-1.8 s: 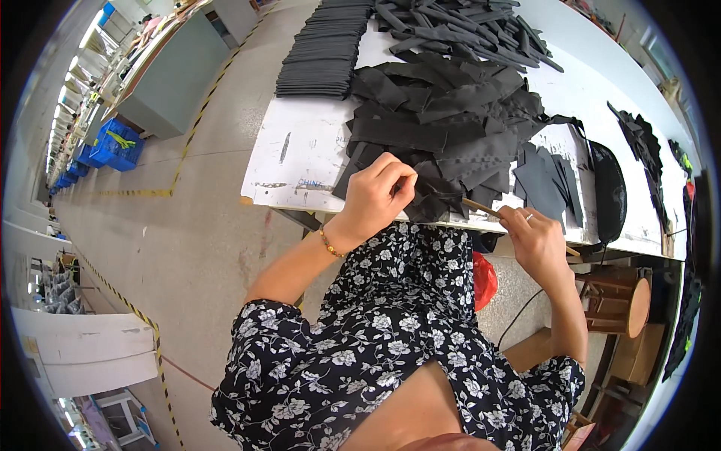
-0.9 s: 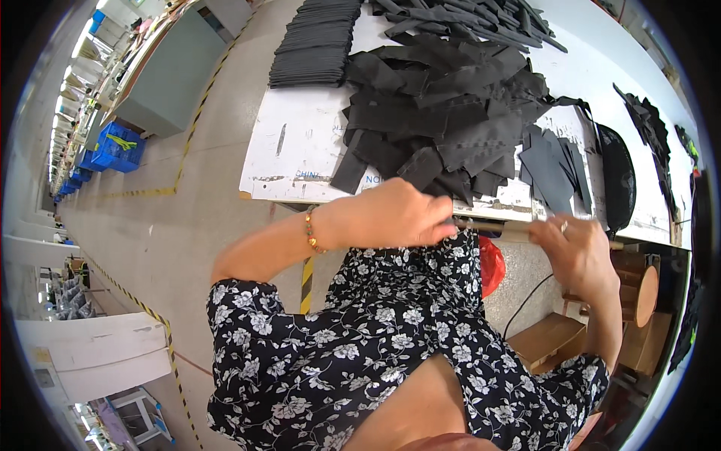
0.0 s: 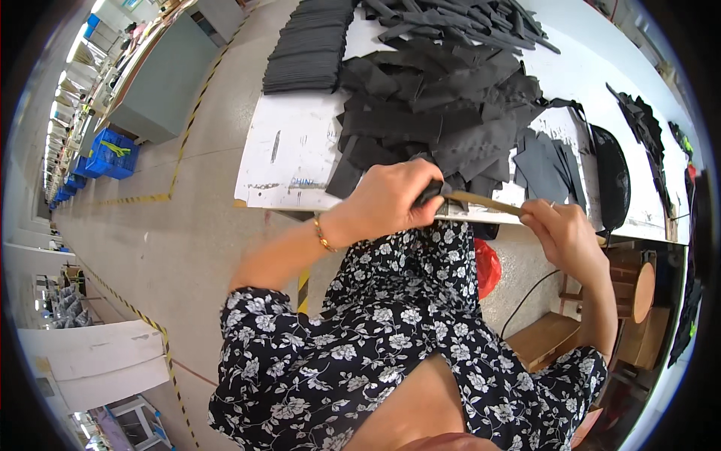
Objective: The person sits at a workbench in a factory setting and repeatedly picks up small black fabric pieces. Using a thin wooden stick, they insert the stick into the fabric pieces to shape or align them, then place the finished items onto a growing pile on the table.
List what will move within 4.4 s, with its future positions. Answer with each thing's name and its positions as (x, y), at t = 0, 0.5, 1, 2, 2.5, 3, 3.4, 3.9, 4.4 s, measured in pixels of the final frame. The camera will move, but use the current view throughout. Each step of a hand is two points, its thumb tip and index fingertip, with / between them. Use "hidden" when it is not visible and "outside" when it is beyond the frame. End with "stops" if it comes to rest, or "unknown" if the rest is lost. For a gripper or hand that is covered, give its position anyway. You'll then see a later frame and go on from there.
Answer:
thin wooden hooked stick: (496, 205) (443, 200) (446, 214) (436, 196) (421, 218) (414, 128) (518, 147) (489, 151) (514, 118)
black fabric sleeve: (430, 192) (412, 166) (417, 166) (412, 147) (379, 182) (403, 158) (475, 205) (448, 193) (470, 162)
left hand: (437, 202)/(435, 184) (390, 121)/(406, 151) (321, 125)/(331, 132) (389, 145)/(425, 151) (343, 126)/(362, 137) (373, 105)/(388, 124) (405, 128)/(414, 120) (437, 156)/(442, 157) (465, 203)/(472, 210)
right hand: (528, 221)/(531, 213) (453, 220)/(457, 216) (458, 238)/(454, 251) (447, 225)/(442, 239) (447, 247)/(449, 246) (403, 165)/(414, 157) (494, 208)/(496, 204) (459, 186)/(465, 188) (485, 133)/(488, 133)

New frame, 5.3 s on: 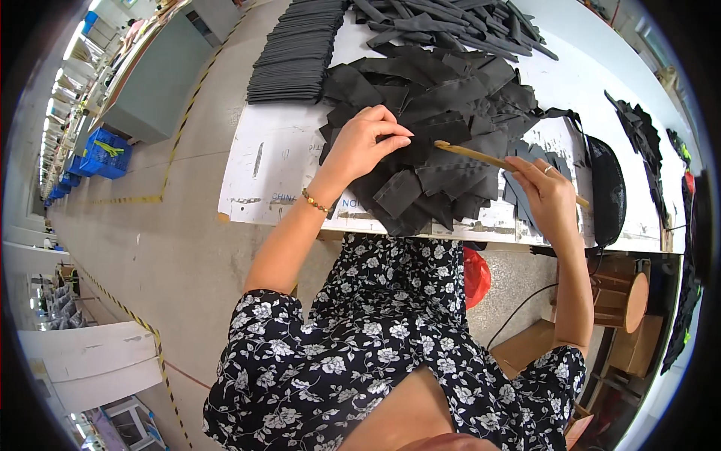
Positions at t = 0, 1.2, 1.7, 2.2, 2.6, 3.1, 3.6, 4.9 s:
thin wooden hooked stick: (507, 166) (389, 153) (383, 197) (412, 226) (408, 226) (412, 245) (415, 256) (474, 152)
black fabric sleeve: (394, 141) (371, 151) (351, 156) (371, 181) (375, 176) (374, 187) (374, 190) (432, 203)
left hand: (406, 143)/(407, 133) (386, 171)/(412, 165) (362, 145)/(387, 156) (313, 129)/(354, 125) (375, 162)/(394, 174) (355, 157)/(382, 159) (362, 155)/(389, 155) (428, 197)/(425, 191)
right hand: (520, 176)/(516, 162) (403, 195)/(412, 173) (391, 224)/(396, 228) (437, 268)/(437, 278) (416, 255)/(420, 261) (427, 280)/(430, 293) (437, 294)/(442, 315) (446, 205)/(455, 192)

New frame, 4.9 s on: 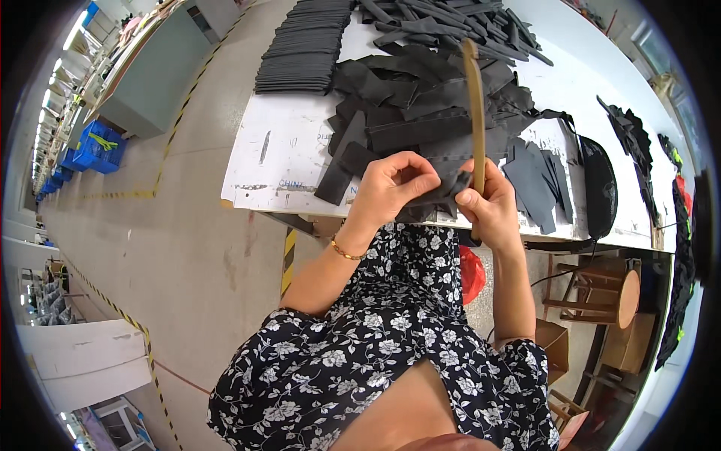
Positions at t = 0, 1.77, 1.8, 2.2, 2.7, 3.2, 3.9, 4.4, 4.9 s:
thin wooden hooked stick: (479, 141) (502, 92) (506, 71) (511, 79) (532, 171) (519, 166) (487, 172) (409, 155) (404, 161)
black fabric sleeve: (439, 188) (431, 178) (435, 138) hidden hidden hidden hidden hidden hidden
black fabric sleeve: hidden hidden hidden hidden (434, 129) (436, 135) (457, 158) (405, 151) (392, 153)
left hand: (435, 183)/(432, 177) (409, 236)/(414, 243) (403, 239)/(408, 244) (416, 162)/(420, 158) (450, 135)/(443, 124) (445, 146)/(443, 135) (458, 161)/(459, 154) (402, 156)/(418, 151) (393, 158)/(405, 152)
right hand: (453, 189)/(460, 178) (464, 110)/(475, 111) (467, 85)/(478, 88) (514, 97)/(506, 99) (553, 189)/(552, 175) (541, 180)/(539, 168) (512, 185)/(506, 172) (430, 197)/(431, 180) (415, 209)/(423, 192)

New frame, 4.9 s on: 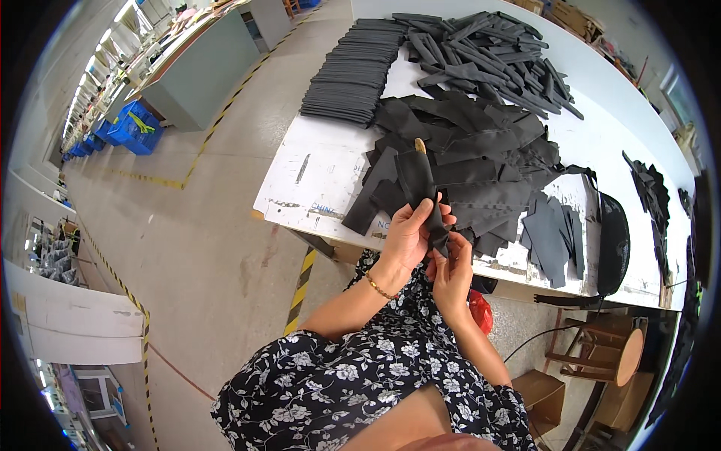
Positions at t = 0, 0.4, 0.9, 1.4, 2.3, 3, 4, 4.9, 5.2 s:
thin wooden hooked stick: (434, 203) (416, 255) (520, 203) (557, 142) (540, 161) (552, 66) (502, 196) (415, 197) (422, 242)
black fabric sleeve: (424, 194) (390, 192) (435, 206) (493, 191) (465, 197) hidden hidden hidden hidden
black fabric sleeve: hidden hidden hidden hidden hidden hidden (421, 125) (406, 190) (398, 203)
left hand: (424, 200)/(436, 195) (381, 156)/(385, 167) (385, 144)/(399, 154) (474, 228)/(471, 247) (460, 172)/(461, 169) (424, 131)/(426, 123) (435, 138)/(434, 135) (409, 171)/(418, 169) (390, 150)/(396, 154)
right hand: (437, 250)/(447, 235) (430, 292)/(429, 297) (455, 229)/(463, 210) (515, 146)/(506, 151) (473, 186)/(477, 184) (540, 74)/(540, 87) (524, 215)/(525, 206) (437, 237)/(442, 226) (433, 273)/(438, 273)

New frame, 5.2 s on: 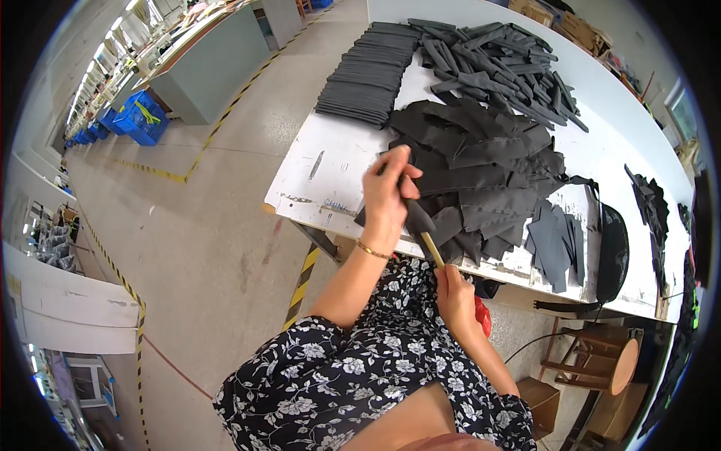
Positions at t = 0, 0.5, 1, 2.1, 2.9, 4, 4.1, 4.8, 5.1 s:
thin wooden hooked stick: (428, 242) (507, 213) (590, 248) (588, 190) (548, 172) (557, 175) (551, 160) (571, 199) (569, 242)
black fabric sleeve: (409, 203) (526, 249) (556, 269) (527, 218) (470, 218) (488, 225) (484, 229) hidden hidden
left hand: (403, 151)/(409, 156) (400, 131)/(415, 132) (506, 215)/(515, 199) (514, 244)/(504, 261) (471, 174)/(476, 176) (487, 245)/(483, 231) (477, 262)/(478, 259) (512, 216)/(512, 208) (526, 191)/(521, 185)
right hand: (438, 274)/(444, 274) (499, 248)/(498, 262) (570, 261)/(573, 260) (549, 198)/(549, 198) (492, 199)/(492, 198) (508, 207)/(503, 210) (507, 193)/(506, 198) (577, 234)/(578, 226) (583, 272)/(584, 264)

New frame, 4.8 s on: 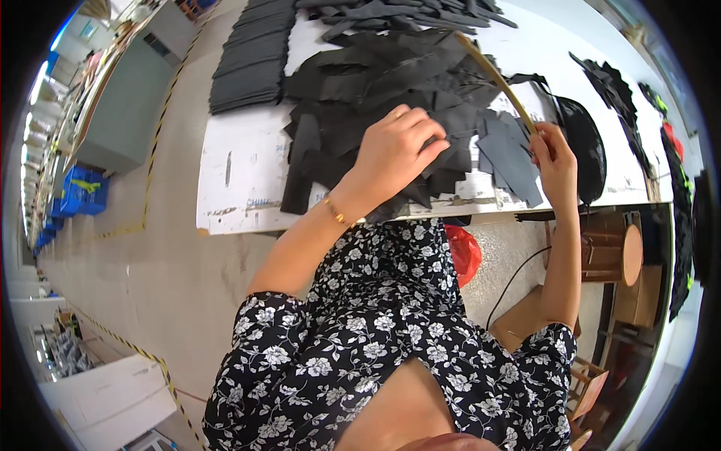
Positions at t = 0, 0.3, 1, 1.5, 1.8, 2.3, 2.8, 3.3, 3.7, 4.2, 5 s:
thin wooden hooked stick: (514, 101) (528, 149) (536, 161) (482, 144) (400, 146) (379, 197) (412, 207) (432, 205) (465, 199) (482, 197) (544, 153)
black fabric sleeve: hidden (442, 110) (437, 122) (452, 115) (387, 134) (356, 163) (360, 160) (369, 198) (384, 179) (407, 179) (480, 131)
left hand: (443, 143)/(440, 133) (458, 108)/(451, 102) (455, 111)/(454, 103) (512, 190)/(517, 181) (394, 137)/(410, 132) (340, 135)/(353, 138) (281, 116)/(310, 119) (369, 216)/(353, 202) (354, 190)/(360, 169) (310, 152)/(302, 133) (335, 129)/(331, 114)
right hand: (534, 139)/(533, 129) (555, 178)/(554, 169) (565, 190)/(564, 181) (512, 188)/(508, 167) (434, 194)/(427, 176) (393, 224)/(393, 223) (443, 245)/(445, 246) (490, 222)/(497, 218) (502, 217)/(508, 216) (516, 214)/(521, 214) (573, 179)/(573, 190)

